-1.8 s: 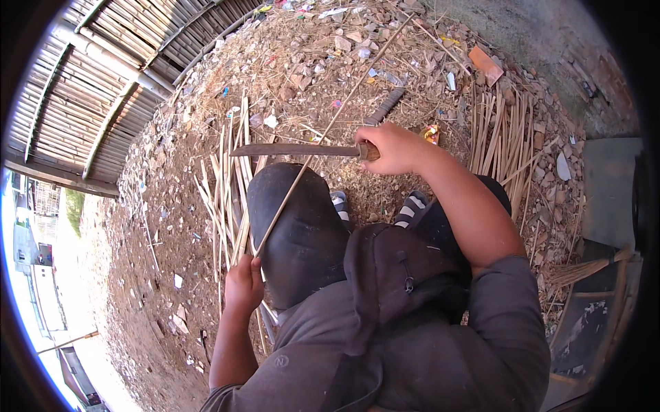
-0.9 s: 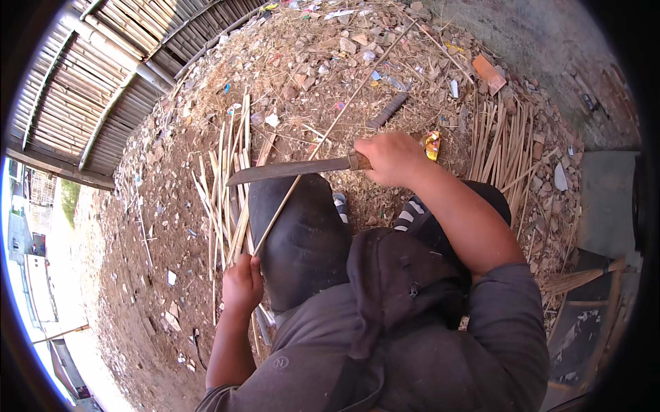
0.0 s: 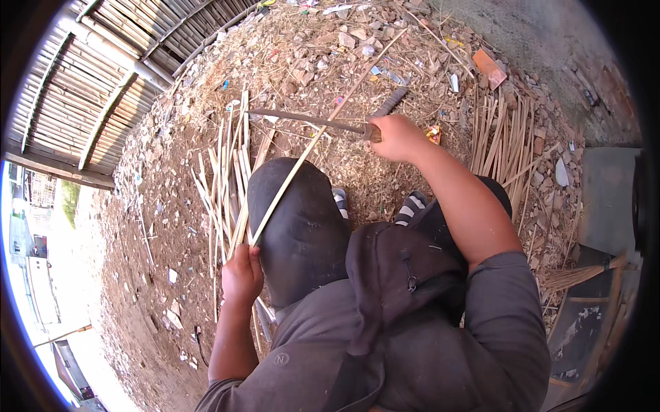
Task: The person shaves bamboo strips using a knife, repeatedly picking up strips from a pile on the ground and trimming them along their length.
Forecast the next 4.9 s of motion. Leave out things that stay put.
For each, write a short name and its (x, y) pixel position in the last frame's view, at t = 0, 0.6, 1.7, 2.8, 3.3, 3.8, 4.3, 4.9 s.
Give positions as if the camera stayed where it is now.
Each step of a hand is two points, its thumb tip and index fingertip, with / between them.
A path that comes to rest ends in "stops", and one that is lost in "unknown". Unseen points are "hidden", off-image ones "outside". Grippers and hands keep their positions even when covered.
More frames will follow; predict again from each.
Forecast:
long knife with wooden handle: (318, 122) (309, 132) (313, 119) (363, 69) (322, 116) (314, 126) (315, 131) (313, 155)
left hand: (254, 247)/(250, 256) (250, 250)/(246, 258) (244, 250)/(239, 261) (239, 266)/(237, 274) (242, 262)/(239, 273) (242, 263)/(239, 273) (241, 264)/(237, 275) (243, 261)/(243, 262)
right hand: (371, 142)/(369, 129) (373, 146)/(375, 138) (376, 139)/(375, 130) (402, 112)/(405, 105) (379, 138)/(379, 130) (380, 140)/(380, 132) (381, 140)/(380, 128) (379, 154)/(379, 144)

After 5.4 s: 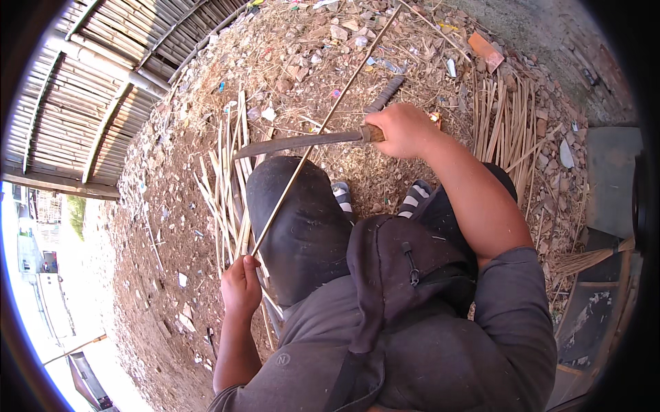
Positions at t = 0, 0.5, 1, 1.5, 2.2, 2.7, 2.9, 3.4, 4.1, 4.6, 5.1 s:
long knife with wooden handle: (309, 140) (308, 133) (316, 116) (317, 104) (309, 149) (317, 125) (304, 134) (302, 148) (405, 37) (441, 35) (450, 111)
thin bamboo strip: (320, 133) (326, 129) (336, 126) (317, 125) (322, 130) (318, 125) (320, 127) (329, 136) (222, 161) (246, 209) hidden
left hand: (251, 256)/(254, 266) (255, 251)/(254, 261) (253, 248)/(251, 256) (252, 249)/(251, 256) (251, 243)/(247, 253) (254, 242)/(250, 253) (255, 240)/(249, 252) (250, 243)/(244, 254) (214, 266)/(212, 268) (258, 283)/(250, 281) (265, 282)/(265, 283)
right hand: (380, 143)/(381, 134) (371, 144)/(371, 134) (382, 140)/(379, 126) (375, 136)/(376, 126) (371, 156)/(371, 144) (375, 142)/(374, 133) (372, 144)/(370, 134) (371, 148)/(371, 136) (409, 89)/(416, 92) (435, 71)/(444, 77) (502, 196)/(505, 197)

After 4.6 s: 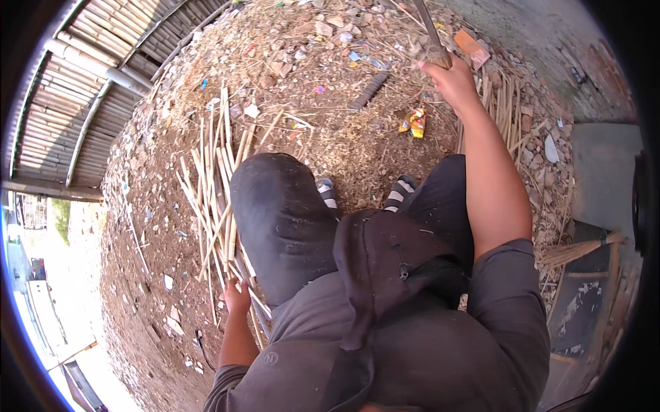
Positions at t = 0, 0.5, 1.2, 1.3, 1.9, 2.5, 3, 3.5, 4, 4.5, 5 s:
long knife with wooden handle: (430, 28) (436, 104) (434, 159) (437, 161) (443, 162) (445, 155) (448, 162) (504, 153) (531, 143) (561, 148) (583, 40)
thin bamboo strip: hidden hidden hidden hidden (456, 150) (456, 155) (463, 163) (488, 181) (503, 181) (531, 186) (521, 101)
left hand: (244, 282)/(236, 280) (251, 281)/(251, 282) (239, 271)/(238, 271) (239, 272)/(238, 273) (240, 269)/(239, 269) (241, 272)/(240, 272) (244, 270)/(243, 270) (238, 260)/(238, 258) (189, 201)/(191, 196) (266, 170)/(265, 162) (405, 226)/(411, 201)
right hand: (423, 64)/(432, 70) (488, 189)/(492, 190) (442, 192)/(443, 196) (444, 193)/(445, 198) (448, 189)/(450, 195) (445, 185)/(450, 190) (451, 186)/(454, 193) (490, 187)/(492, 187) (508, 187)/(509, 187) (535, 185)/(535, 184) (537, 86)/(542, 90)

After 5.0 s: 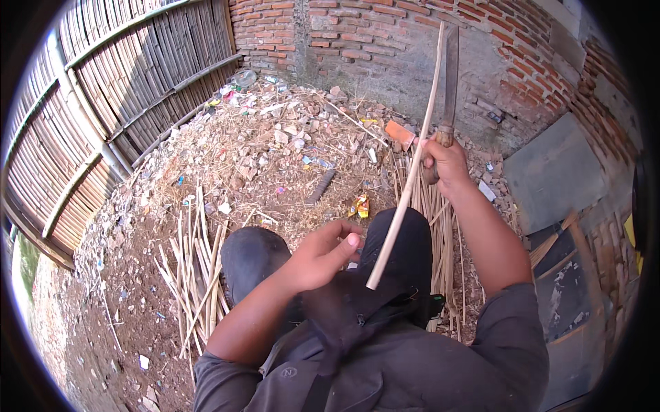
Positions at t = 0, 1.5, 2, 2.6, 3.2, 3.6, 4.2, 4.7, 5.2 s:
long knife with wooden handle: (450, 95) (274, 222) (270, 240) (283, 200) (269, 242) (267, 235) (285, 201) (287, 190) (282, 197)
thin bamboo strip: (418, 157) (293, 203) (291, 209) (291, 212) (292, 213) (286, 212) (291, 208) (289, 208) (285, 206)
left hand: (356, 239)/(358, 232) (240, 324)/(241, 337) (236, 320)/(238, 331) (233, 320)/(231, 328) (233, 319)/(229, 327) (233, 317)/(230, 327) (233, 312)/(229, 323) stops
right hand: (425, 143)/(430, 144) (317, 223)/(322, 212) (316, 228)/(318, 218) (324, 216)/(325, 210) (319, 226)/(322, 219) (320, 228)/(317, 222) (326, 219)/(325, 213) stops

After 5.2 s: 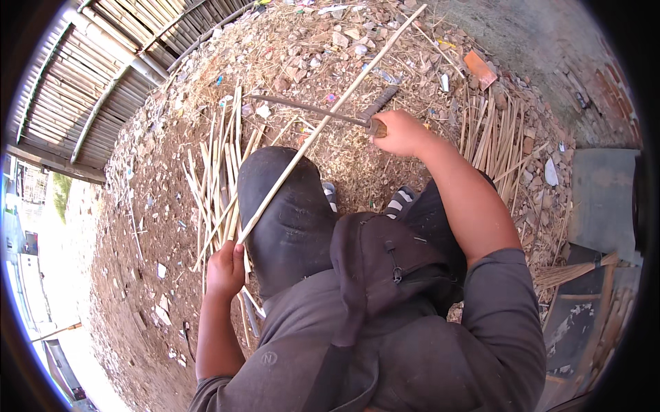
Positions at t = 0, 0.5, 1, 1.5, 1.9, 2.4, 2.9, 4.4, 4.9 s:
long knife with wooden handle: (322, 111) (342, 93) (320, 117) (301, 153) (307, 131) (294, 175) (349, 109) (291, 163) (319, 109)
thin bamboo strip: (324, 123) (328, 129) (324, 128) (323, 131) (324, 129) (327, 127) (312, 134) (322, 128) (315, 126)
right hand: (373, 142)/(377, 135) (384, 130)/(387, 124) (374, 141)/(377, 133) (368, 153)/(370, 146) (369, 148)/(369, 138) (363, 156)/(362, 149) (369, 134)/(372, 129) (360, 153)/(362, 146) (370, 142)/(370, 136)

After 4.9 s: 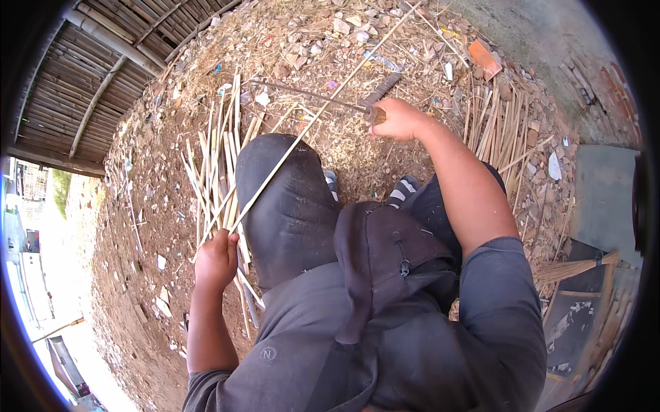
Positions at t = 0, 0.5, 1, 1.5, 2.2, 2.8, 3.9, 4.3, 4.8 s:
long knife with wooden handle: (322, 98) (320, 102) (328, 110) (370, 84) (318, 110) (311, 121) (339, 85) (339, 88) (328, 100)
left hand: (234, 234)/(225, 245) (233, 233)/(223, 243) (229, 240)/(220, 250) (224, 245)/(216, 254) (231, 243)/(236, 254) (231, 244)/(233, 252) (235, 239)/(229, 251) (227, 240)/(222, 251) (220, 248)/(213, 258)
right hand: (373, 132)/(374, 126) (375, 129)/(376, 125) (376, 135)/(375, 127) (392, 113)/(390, 105) (372, 132)/(379, 116) (366, 142)/(374, 126) (378, 127)/(386, 117) (383, 126)/(385, 117) (385, 126)/(384, 119)

